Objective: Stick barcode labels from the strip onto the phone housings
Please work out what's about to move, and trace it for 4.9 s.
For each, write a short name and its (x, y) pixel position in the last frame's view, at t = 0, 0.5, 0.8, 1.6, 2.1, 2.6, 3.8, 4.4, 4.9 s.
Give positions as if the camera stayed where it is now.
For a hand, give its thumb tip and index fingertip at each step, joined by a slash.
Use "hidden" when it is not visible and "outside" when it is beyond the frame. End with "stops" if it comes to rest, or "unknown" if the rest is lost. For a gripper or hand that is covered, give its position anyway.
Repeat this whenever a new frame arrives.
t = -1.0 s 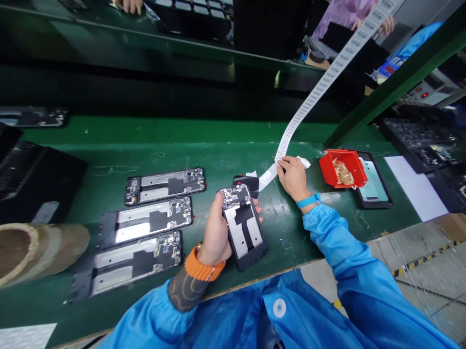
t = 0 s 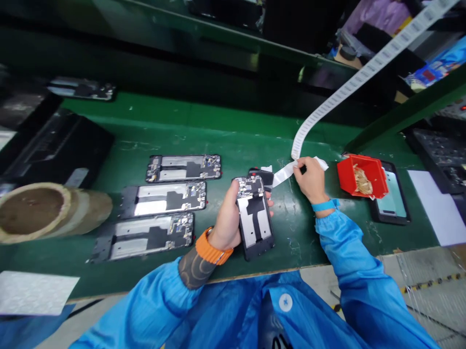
black phone housing: (254, 217) (237, 212) (236, 208) (205, 207) (213, 205) (201, 213) (270, 120) (214, 27) (184, 26)
black phone housing: (82, 89) (82, 89) (82, 89) (82, 89) (82, 89) (82, 89) (82, 89) (82, 89) (168, 96)
long barcode label strip: (335, 100) (368, 105) stops
small barcode label: hidden (296, 176) (262, 198) (212, 252) (216, 252) hidden hidden hidden hidden
left hand: (238, 177)/(268, 191) (228, 172)/(261, 179) (220, 172)/(253, 169) (198, 181)/(240, 172) (24, 211)/(93, 209) (203, 169)/(226, 181) (230, 127)/(232, 137) (224, 29)/(219, 32) (190, 99)/(185, 93)
right hand: (298, 167)/(298, 169) (290, 177)/(300, 177) (265, 198)/(267, 199) (217, 247)/(228, 243) (220, 244)/(228, 242) (225, 240)/(227, 245) (309, 177)/(305, 172) (299, 174)/(295, 174) (297, 177)/(294, 179)

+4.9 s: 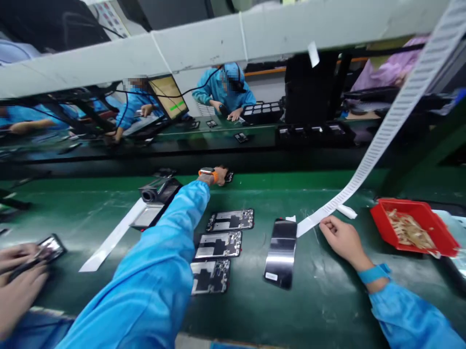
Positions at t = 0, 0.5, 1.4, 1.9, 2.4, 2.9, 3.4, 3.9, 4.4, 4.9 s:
black phone housing: (224, 176) (244, 212) (294, 249) (281, 250) (278, 249) (277, 250) (278, 247) (278, 236) (287, 235) (286, 236)
long barcode label strip: (379, 145) (379, 145) (379, 145) (376, 153) (369, 145) (345, 144) (358, 153) (323, 182) stops
small barcode label: hidden hidden hidden hidden hidden hidden hidden (280, 243) (273, 264) (273, 267)
left hand: (236, 174)/(234, 170) (259, 210)/(250, 187) (281, 263)/(288, 227) (275, 240)/(280, 229) (270, 235)/(283, 224) (272, 236)/(283, 222) (272, 236)/(279, 221) (255, 216)/(279, 217) (266, 222)/(280, 216) (266, 222)/(286, 221)
right hand: (321, 224)/(320, 227) (310, 224)/(308, 219) (285, 234)/(287, 235) (329, 209)/(329, 207) (328, 209)/(325, 206) (329, 206)/(325, 205) (327, 208)/(324, 209) (283, 243)/(282, 244) (277, 263)/(281, 256) (276, 265)/(281, 259)

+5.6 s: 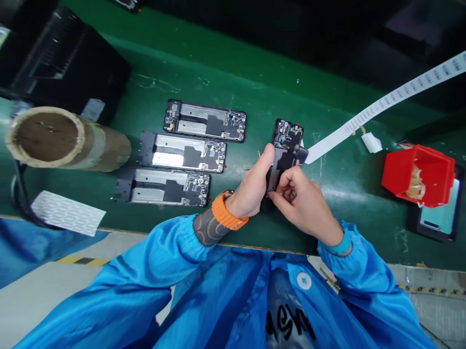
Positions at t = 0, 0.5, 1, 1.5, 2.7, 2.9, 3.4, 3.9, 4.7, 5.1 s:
black phone housing: (284, 160) (267, 154) (267, 153) (266, 153) (271, 156) (276, 157) (271, 157) (275, 159) stops
small barcode label: (269, 191) (268, 186) (269, 185) (268, 186) (271, 192) (273, 195) (280, 198) (276, 192) stops
left hand: (272, 140)/(296, 142) (236, 122)/(290, 135) (239, 124)/(287, 138) (242, 129)/(285, 138) (262, 142)/(282, 141) (275, 148)/(290, 142) (264, 140)/(284, 138) (251, 136)/(289, 134) (262, 137)/(293, 141) (262, 140)/(292, 145)
right hand: (272, 193)/(284, 189) (291, 178)/(308, 184) (284, 186)/(275, 181) (281, 187)/(272, 185) (280, 194)/(279, 202) (281, 196)/(281, 204) (288, 196)/(294, 201) (286, 189)/(290, 191) (284, 190)/(286, 193) (285, 191)/(284, 196)

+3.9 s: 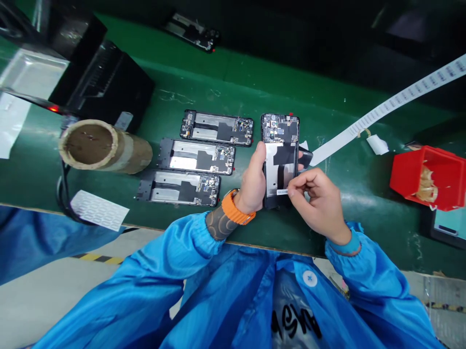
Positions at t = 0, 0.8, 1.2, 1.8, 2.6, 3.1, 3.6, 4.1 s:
left hand: (258, 140)/(294, 138) (268, 141)/(297, 144) (268, 143)/(296, 147) (271, 144)/(294, 149) (261, 141)/(289, 145) (274, 145)/(297, 147) (278, 144)/(304, 152) (272, 143)/(300, 145)
right hand: (291, 189)/(295, 191) (290, 191)/(291, 193) (290, 191)/(290, 196) (283, 191)/(288, 196) (287, 184)/(303, 179) (277, 194)/(298, 172) (281, 194)/(302, 179) (290, 185)/(301, 178)

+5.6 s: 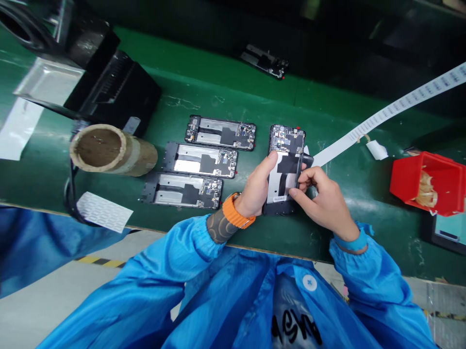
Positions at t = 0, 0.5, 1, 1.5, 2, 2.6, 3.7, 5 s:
left hand: (277, 148)/(301, 158) (280, 150)/(300, 157) (285, 154)/(299, 160) (283, 152)/(298, 160) (281, 150)/(302, 158) (280, 148)/(302, 162) (288, 156)/(299, 156) (289, 156)/(301, 157)

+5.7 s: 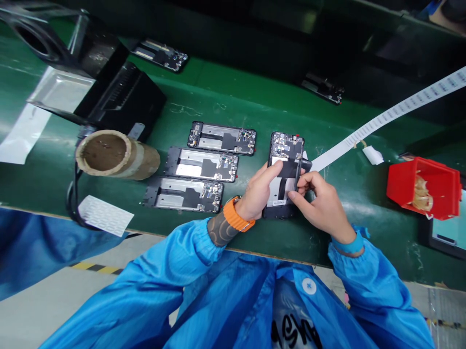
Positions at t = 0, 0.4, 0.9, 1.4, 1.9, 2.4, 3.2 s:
black phone housing: (283, 175) (283, 175) (274, 167) (276, 172) (274, 171) (272, 166) (272, 165)
long barcode label strip: (388, 115) (388, 115) (388, 115) (429, 99) (421, 88) (412, 101) (410, 103)
small barcode label: (279, 203) (278, 202) (274, 195) (276, 196) (274, 197) (270, 191) (271, 191)
left hand: (287, 160)/(298, 161) (283, 158)/(298, 164) (261, 142)/(293, 153) (265, 144)/(293, 156) (266, 146)/(296, 157) (257, 140)/(292, 151) (253, 136)/(292, 148)
right hand: (291, 193)/(300, 190) (291, 192)/(300, 191) (327, 168)/(329, 165) (332, 157)/(340, 141) (346, 147)/(342, 141) (346, 147)/(344, 145) (342, 150)/(340, 146)

